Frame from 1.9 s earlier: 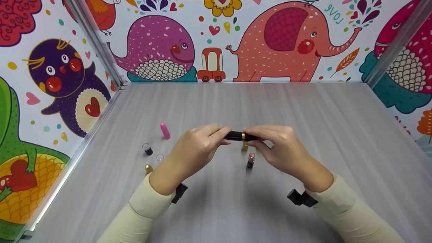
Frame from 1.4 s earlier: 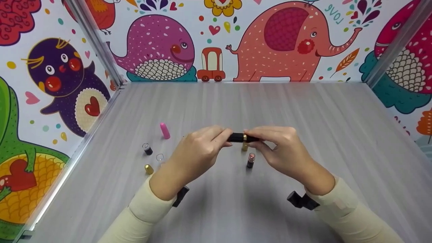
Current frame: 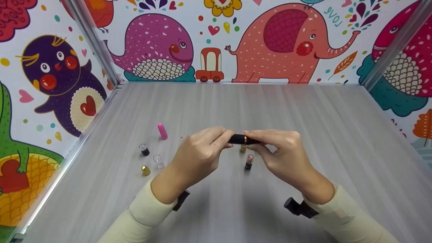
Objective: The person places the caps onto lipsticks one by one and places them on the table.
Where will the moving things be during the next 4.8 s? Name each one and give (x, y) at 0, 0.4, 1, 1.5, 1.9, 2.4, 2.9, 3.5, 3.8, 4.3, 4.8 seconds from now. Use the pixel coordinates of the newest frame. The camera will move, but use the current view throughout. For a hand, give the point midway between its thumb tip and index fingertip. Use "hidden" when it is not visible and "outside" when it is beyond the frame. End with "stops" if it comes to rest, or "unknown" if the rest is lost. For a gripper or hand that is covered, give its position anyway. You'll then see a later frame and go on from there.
black lipstick with gold band: (242, 139) (243, 139) (220, 124) (192, 113) (180, 116) (174, 127) stops
left hand: (234, 142) (234, 142) (216, 123) (192, 111) (180, 113) (174, 123) (174, 126) (174, 126) (174, 125) (180, 121) (194, 138)
right hand: (245, 142) (246, 141) (244, 137) (252, 126) (258, 122) stops

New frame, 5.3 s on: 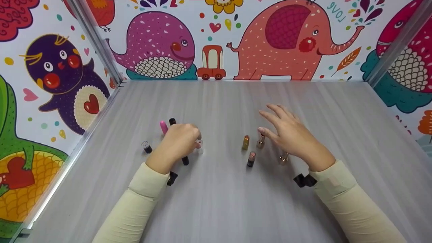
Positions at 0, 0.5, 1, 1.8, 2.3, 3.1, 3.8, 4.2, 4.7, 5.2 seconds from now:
clear lipstick cap: (200, 147) (200, 147) (200, 148) (201, 148) (201, 148) (201, 148) (201, 148) (206, 137) (213, 120) (217, 118)
rose gold lipstick: (261, 141) (261, 141) (261, 141) (261, 140) (261, 140) (265, 124) (263, 123) (261, 124) (260, 125) (259, 128)
left hand: (200, 146) (200, 148) (201, 148) (200, 148) (201, 148) (200, 149) (200, 149) (200, 142) (212, 124) (216, 122)

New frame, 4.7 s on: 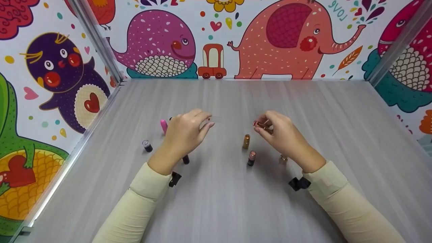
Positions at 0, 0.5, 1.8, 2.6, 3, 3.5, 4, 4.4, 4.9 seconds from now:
clear lipstick cap: (214, 119) (218, 117) (228, 124) (230, 126) (232, 129) (235, 133) (236, 134) stops
rose gold lipstick: (261, 124) (259, 127) (258, 131) (256, 132) (255, 134) (253, 134) (254, 135) (252, 136) (249, 137)
left hand: (213, 123) (217, 121) (222, 126) (224, 128) (227, 131) (231, 135) (233, 136) stops
right hand: (257, 131) (255, 134) (252, 137) (250, 138) (249, 140) (247, 141) (247, 142) (246, 142) (244, 140)

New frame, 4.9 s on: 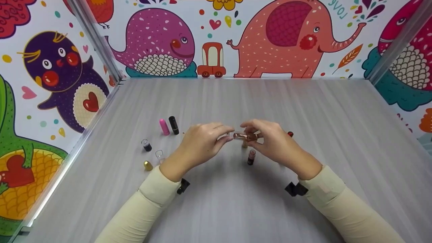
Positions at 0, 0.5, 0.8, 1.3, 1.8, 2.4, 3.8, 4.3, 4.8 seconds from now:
clear lipstick cap: (236, 136) (235, 134) (236, 136) (235, 134) (234, 133) (234, 134) (232, 132) (224, 126) (222, 126)
rose gold lipstick: (248, 136) (247, 135) (247, 136) (245, 134) (243, 133) (244, 134) (242, 133) (235, 127) (232, 127)
left hand: (233, 138) (233, 137) (234, 139) (233, 138) (232, 136) (232, 137) (230, 135) (223, 130) (221, 129)

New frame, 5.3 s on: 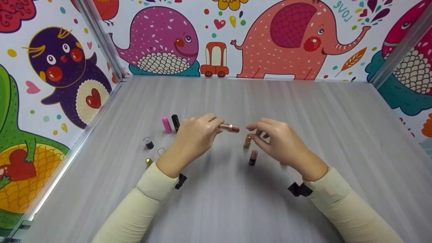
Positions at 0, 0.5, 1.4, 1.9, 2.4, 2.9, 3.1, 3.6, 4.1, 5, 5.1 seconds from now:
clear lipstick cap: (224, 126) (211, 119) (185, 121) stops
rose gold lipstick: (233, 128) (219, 122) (189, 125) (187, 131) stops
left hand: (222, 130) (210, 122) (185, 120) (184, 125) (186, 128) (164, 139) (151, 139) (148, 142) stops
right hand: (248, 138) (249, 135) (254, 130) (256, 128) (256, 130) (256, 130) (255, 130) (255, 131) (268, 121) (288, 146) (288, 147)

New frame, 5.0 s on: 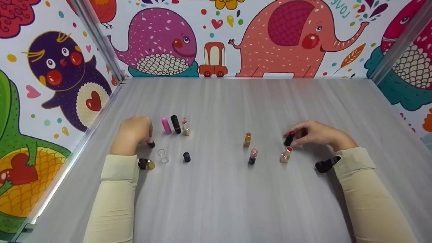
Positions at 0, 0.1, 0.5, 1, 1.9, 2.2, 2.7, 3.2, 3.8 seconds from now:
black and clear lipstick cap: (151, 142) (151, 143) (151, 142) (151, 142) (151, 143) (151, 143) (151, 143) (159, 108) (198, 113)
black lipstick with red tip: (289, 138) (289, 138) (289, 137) (289, 135) (298, 117) (287, 113) (273, 120) (270, 121) (264, 128)
left hand: (150, 143) (150, 144) (151, 144) (150, 144) (150, 144) (150, 144) (150, 143) (158, 112) (196, 115)
right hand: (289, 144) (289, 145) (286, 146) (291, 145) (295, 129) (286, 125) (273, 131) (271, 133) (264, 139)

